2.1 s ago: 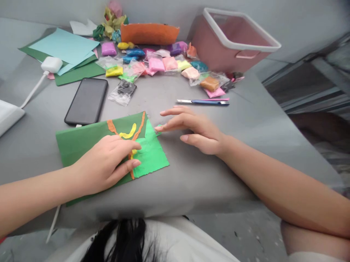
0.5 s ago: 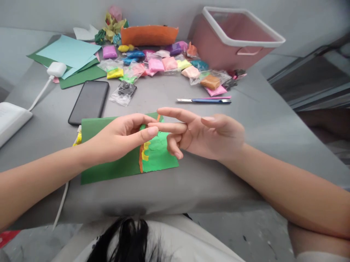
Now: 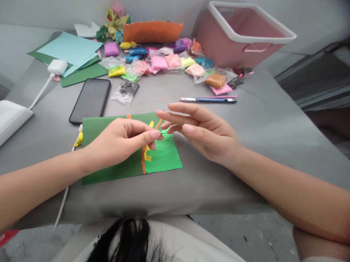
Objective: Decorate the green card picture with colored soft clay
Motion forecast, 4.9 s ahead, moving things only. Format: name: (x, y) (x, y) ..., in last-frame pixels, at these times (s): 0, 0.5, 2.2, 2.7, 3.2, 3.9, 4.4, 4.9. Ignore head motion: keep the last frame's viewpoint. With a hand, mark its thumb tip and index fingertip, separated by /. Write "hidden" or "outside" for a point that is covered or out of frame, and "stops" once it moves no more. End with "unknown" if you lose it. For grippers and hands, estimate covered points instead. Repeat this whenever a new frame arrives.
left hand: (163, 134)/(153, 149) (175, 144)/(158, 154) (157, 189)/(153, 160) (156, 191)/(154, 158) (155, 190)/(156, 156) (155, 190)/(156, 158) (157, 191)/(166, 154) (157, 190)/(163, 158)
right hand: (183, 131)/(168, 111) (164, 153)/(155, 144) (181, 128)/(181, 133) unknown

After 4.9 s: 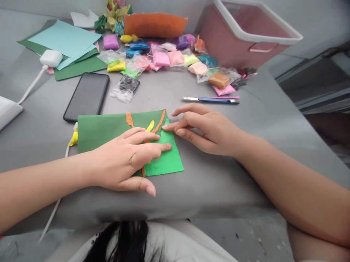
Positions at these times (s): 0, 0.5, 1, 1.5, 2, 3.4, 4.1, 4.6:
green card with clay picture: (128, 146) (127, 146) (128, 148) (130, 153) stops
small lump of green clay: hidden (137, 128) (141, 133) (132, 122) (128, 118) (129, 119) (129, 119) hidden
tiny piece of green clay: hidden hidden (179, 128) (175, 127) (176, 130) (164, 143) stops
left hand: (158, 195)/(164, 160) (150, 163)/(149, 141) (146, 171)/(151, 142) (141, 154)/(143, 132) (146, 144)/(136, 126) (150, 145)/(136, 127) (151, 146)/(136, 127) (152, 164)/(147, 141)
right hand: (178, 131)/(176, 135) (180, 117)/(173, 120) (175, 129)/(176, 127) (178, 137)/(179, 140) (174, 134)/(177, 140) (169, 140)/(161, 144) (175, 142)/(162, 144) (181, 145)/(167, 145)

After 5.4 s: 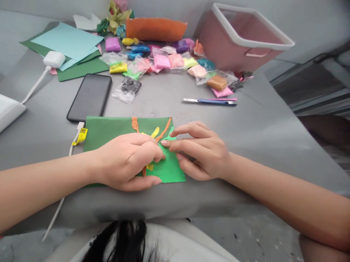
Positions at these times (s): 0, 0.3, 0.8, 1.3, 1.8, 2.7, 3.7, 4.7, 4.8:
left hand: (158, 179)/(162, 164) (158, 176)/(161, 165) (157, 179)/(158, 169) (156, 179)/(161, 168) (158, 180)/(161, 168) (155, 162)/(157, 152) (154, 161)/(156, 150) (154, 148)/(157, 146) (157, 139)/(158, 140)
right hand: (179, 151)/(170, 153) (178, 152)/(167, 153) (180, 146)/(166, 147) (183, 140)/(170, 142) (186, 136)/(173, 137) (187, 156)/(166, 155) (186, 163)/(169, 161) (193, 137)/(179, 140) (192, 131)/(180, 133)

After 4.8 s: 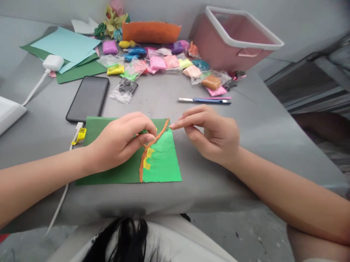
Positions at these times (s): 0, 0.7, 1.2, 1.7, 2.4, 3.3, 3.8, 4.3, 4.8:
tiny piece of green clay: hidden hidden (164, 120) (173, 119) (186, 116) (205, 124) (190, 125) (178, 126) (167, 126)
left hand: (152, 137)/(154, 138) (163, 136)/(156, 114) (156, 128)/(153, 122) (167, 146)/(163, 143) (156, 125)/(148, 127) (142, 110)/(136, 133) (160, 189)/(154, 156) (160, 159)/(151, 142) (163, 166)/(150, 140)
right hand: (185, 129)/(174, 131) (159, 134)/(156, 137) (170, 123)/(163, 118) (163, 142)/(158, 144) (178, 122)/(179, 113) (200, 117)/(197, 132) (181, 125)/(182, 121) (173, 124)/(178, 131) (167, 129)/(169, 129)

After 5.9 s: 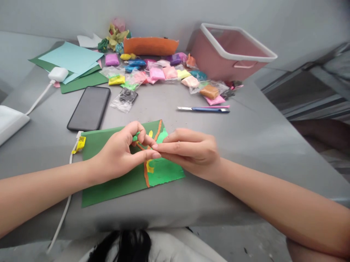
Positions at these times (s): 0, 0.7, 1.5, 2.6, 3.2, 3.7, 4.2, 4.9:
small lump of green clay: (135, 138) (130, 132) hidden hidden hidden hidden hidden hidden
tiny piece of green clay: hidden (157, 144) (155, 143) (156, 141) (157, 141) (159, 135) hidden hidden
left hand: (158, 154)/(138, 143) (147, 136)/(134, 140) (141, 151)/(141, 156) (143, 153)/(144, 158) (144, 153)/(144, 159) (143, 153)/(144, 159) (143, 153)/(144, 156) (147, 154)/(142, 153)
right hand: (160, 153)/(152, 154) (160, 146)/(156, 145) (161, 142)/(154, 142) (161, 138)/(154, 139) (166, 141)/(156, 142) (167, 142)/(157, 141) (166, 142)/(155, 140) (166, 148)/(155, 146)

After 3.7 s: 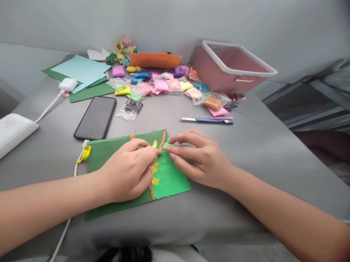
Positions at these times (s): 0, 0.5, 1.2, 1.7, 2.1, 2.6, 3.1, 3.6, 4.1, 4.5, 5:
left hand: (149, 164)/(150, 170) (148, 164)/(150, 167) (152, 165)/(148, 164) (153, 167)/(149, 163) stops
right hand: (173, 153)/(163, 152) (172, 153)/(160, 150) (172, 160)/(160, 156) (173, 161)/(160, 156) (171, 163)/(159, 159) (172, 158)/(162, 157) (173, 154)/(162, 154) (171, 153)/(162, 151) (168, 152)/(165, 151) (169, 150)/(167, 150) (173, 149)/(168, 143)

